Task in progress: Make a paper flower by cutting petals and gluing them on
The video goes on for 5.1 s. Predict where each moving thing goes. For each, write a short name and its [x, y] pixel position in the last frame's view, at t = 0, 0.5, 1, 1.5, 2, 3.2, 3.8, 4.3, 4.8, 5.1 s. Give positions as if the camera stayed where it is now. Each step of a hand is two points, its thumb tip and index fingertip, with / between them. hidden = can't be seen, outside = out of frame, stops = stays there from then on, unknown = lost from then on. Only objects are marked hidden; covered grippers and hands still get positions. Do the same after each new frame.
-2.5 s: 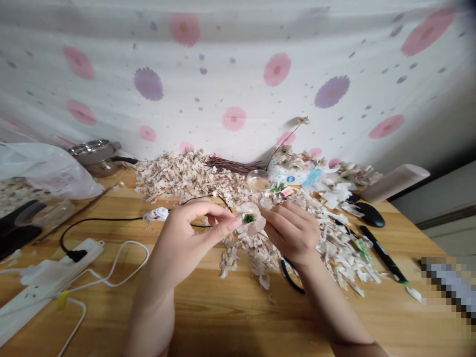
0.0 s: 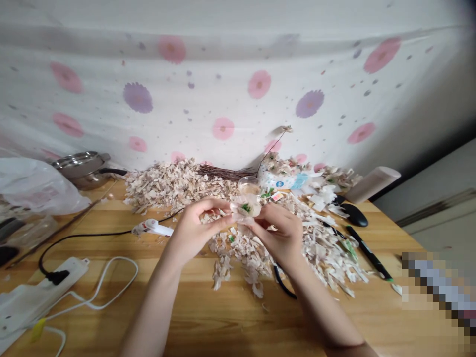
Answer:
pale pink paper flower with green center: [245, 208] [242, 200] [260, 214] [253, 210] [251, 209] [252, 213] [250, 213] [259, 208] [265, 210] [265, 211]
black-handled scissors: [279, 273] [279, 273] [280, 262] [313, 229] [277, 242] [287, 248] [288, 249] [285, 242] stops
left hand: [236, 216]/[232, 209] [231, 212]/[233, 212] [243, 221]/[247, 223] [233, 214]/[239, 214] [226, 212]/[235, 210] [226, 212]/[237, 213] [222, 210]/[234, 209] [235, 211]/[242, 210] [242, 214]/[249, 215] [242, 216]/[249, 216]
right hand: [244, 219]/[253, 229] [260, 226]/[257, 224] [290, 275]/[284, 265] [318, 251]/[278, 227] [302, 272]/[261, 255] [307, 269]/[280, 262] [295, 265]/[287, 270] [317, 272]/[266, 252] [310, 276]/[264, 255] [306, 274]/[264, 253]

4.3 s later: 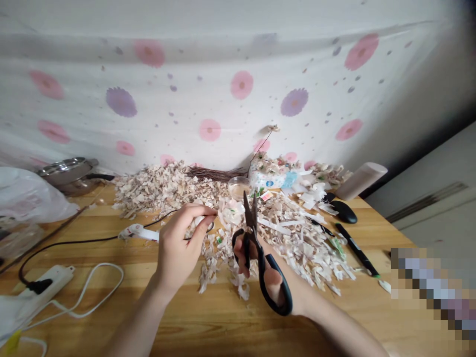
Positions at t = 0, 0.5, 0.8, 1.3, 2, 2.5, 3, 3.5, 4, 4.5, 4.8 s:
pale pink paper flower with green center: [231, 212] [236, 214] [236, 214] [238, 214] [240, 215] [235, 214] [230, 211] [225, 212] [223, 212] [216, 208] [216, 220]
black-handled scissors: [254, 246] [253, 249] [254, 247] [256, 247] [257, 248] [256, 248] [254, 251] [253, 255] [255, 256] [263, 243] [235, 250]
left hand: [207, 216]/[213, 215] [214, 219]/[219, 219] [213, 220]/[218, 220] [215, 223]/[221, 222] [217, 224]/[222, 225] [212, 221]/[219, 220] [206, 217]/[213, 216] [201, 213]/[209, 214] [198, 212]/[207, 214] [199, 212]/[202, 208] [206, 217]/[208, 213]
right hand: [276, 277]/[240, 256] [268, 281]/[237, 259] [266, 279]/[238, 257] [268, 276]/[239, 256] [269, 276]/[243, 259] [267, 276]/[246, 264] [265, 281]/[249, 271] [260, 280]/[251, 277] [260, 280]/[255, 278] [245, 248]/[252, 252] [239, 250]/[241, 243]

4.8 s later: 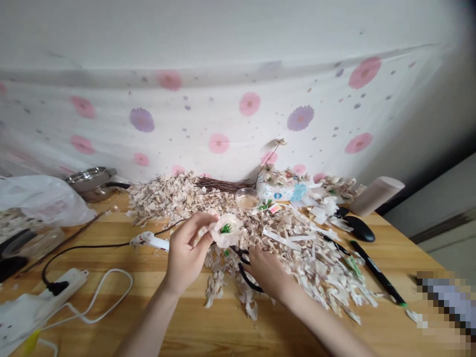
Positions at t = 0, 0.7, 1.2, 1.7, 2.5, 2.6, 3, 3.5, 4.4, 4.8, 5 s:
pale pink paper flower with green center: [225, 230] [255, 251] [256, 250] [260, 248] [269, 257] [269, 258] [269, 259] [270, 260] [271, 266] [274, 273] [275, 275]
black-handled scissors: [243, 263] [267, 275] stops
left hand: [216, 228]/[218, 223] [242, 245]/[243, 248] [251, 250]/[248, 249] [261, 262]/[250, 270] [264, 269]/[261, 270] [264, 268]/[262, 268] [263, 266]/[260, 269] [266, 268]/[261, 272] [260, 269]/[258, 268] [263, 272]/[259, 271] [265, 273]/[260, 274]
right hand: [246, 263]/[249, 256] [277, 249]/[273, 249] [272, 249]/[269, 255] [286, 250]/[282, 242] [280, 270]/[275, 258] [281, 270]/[275, 260] [281, 269]/[276, 265] [281, 271]/[277, 267] [301, 280]/[291, 278] [304, 279]/[288, 278] [312, 287]/[288, 287]

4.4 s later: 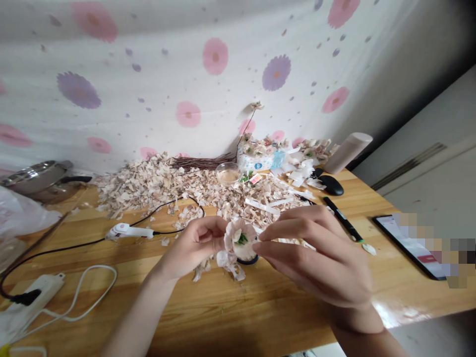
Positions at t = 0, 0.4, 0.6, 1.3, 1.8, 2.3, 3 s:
pale pink paper flower with green center: [241, 239] [243, 245] [244, 247] [244, 240] [223, 211] [218, 206] [249, 220]
left hand: [231, 243]/[231, 241] [233, 246]/[232, 244] [235, 246]/[232, 247] [233, 237]/[233, 234] [225, 220]/[227, 207] [223, 216]/[222, 215] [213, 226]/[226, 214]
right hand: [269, 247]/[257, 249] [271, 247]/[254, 249] [277, 253]/[255, 258] [274, 232]/[257, 232] [221, 229]/[223, 230] [217, 229]/[218, 232] [231, 226]/[234, 235]

